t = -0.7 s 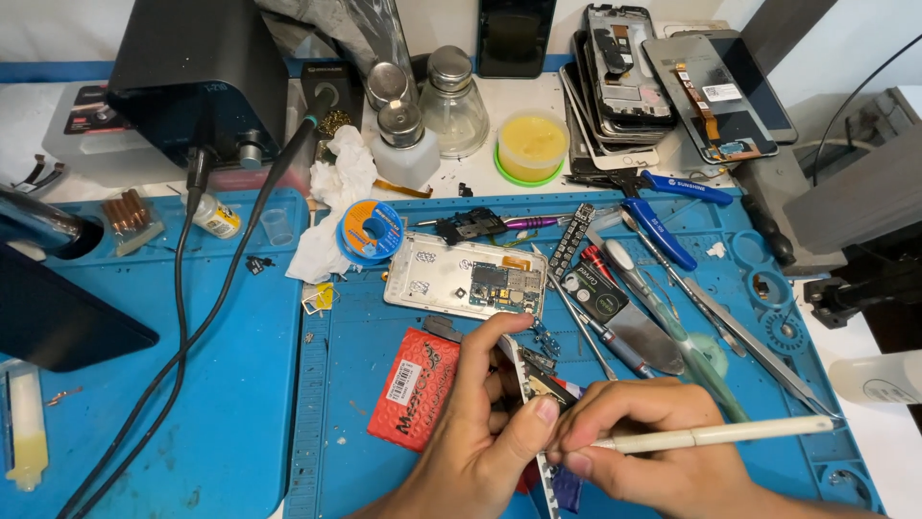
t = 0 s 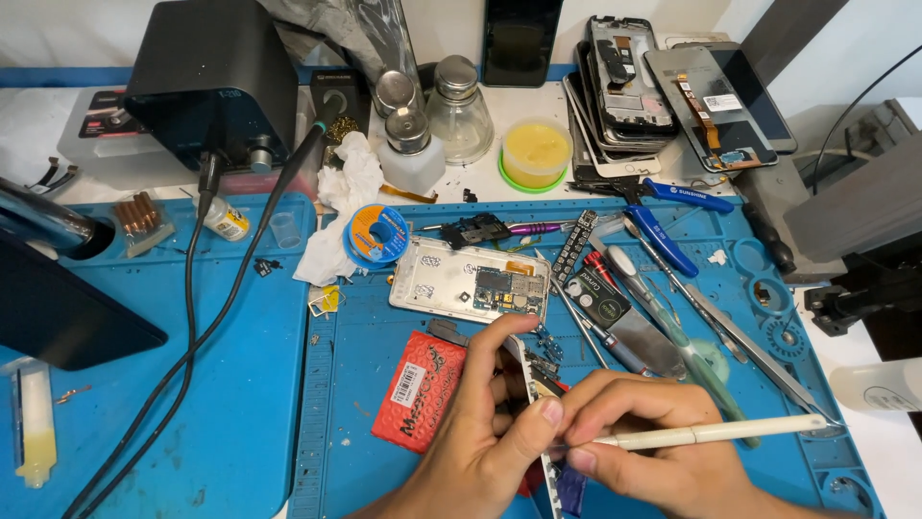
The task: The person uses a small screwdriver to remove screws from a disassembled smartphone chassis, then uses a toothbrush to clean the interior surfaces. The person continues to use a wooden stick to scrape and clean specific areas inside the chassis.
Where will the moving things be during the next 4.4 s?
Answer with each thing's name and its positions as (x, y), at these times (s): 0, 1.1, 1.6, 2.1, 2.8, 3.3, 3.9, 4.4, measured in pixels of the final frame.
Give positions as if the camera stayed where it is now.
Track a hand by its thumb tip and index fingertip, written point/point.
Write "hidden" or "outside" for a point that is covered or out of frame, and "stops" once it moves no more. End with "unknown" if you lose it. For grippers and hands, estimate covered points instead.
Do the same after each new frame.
disassembled smartphone chassis: (539, 430) (537, 430) (537, 429) (532, 423) (497, 423) (492, 423) (481, 399) (487, 411)
cream stick tool with metal tip: (694, 435) (693, 434) (695, 435) (765, 351) (628, 304) (594, 333) stops
left hand: (551, 405)/(536, 321) (552, 404)/(538, 320) (552, 405)/(537, 319) (541, 409)/(525, 306) (519, 372)/(501, 296) (521, 374)/(499, 302) (517, 359)/(490, 292) (517, 365)/(496, 298)
right hand: (570, 458)/(571, 441) (571, 454)/(575, 444) (573, 455)/(576, 443) (670, 355)/(642, 391) (603, 349)/(624, 268) (515, 65)/(581, 31) (481, 1)/outside (531, 11)/outside

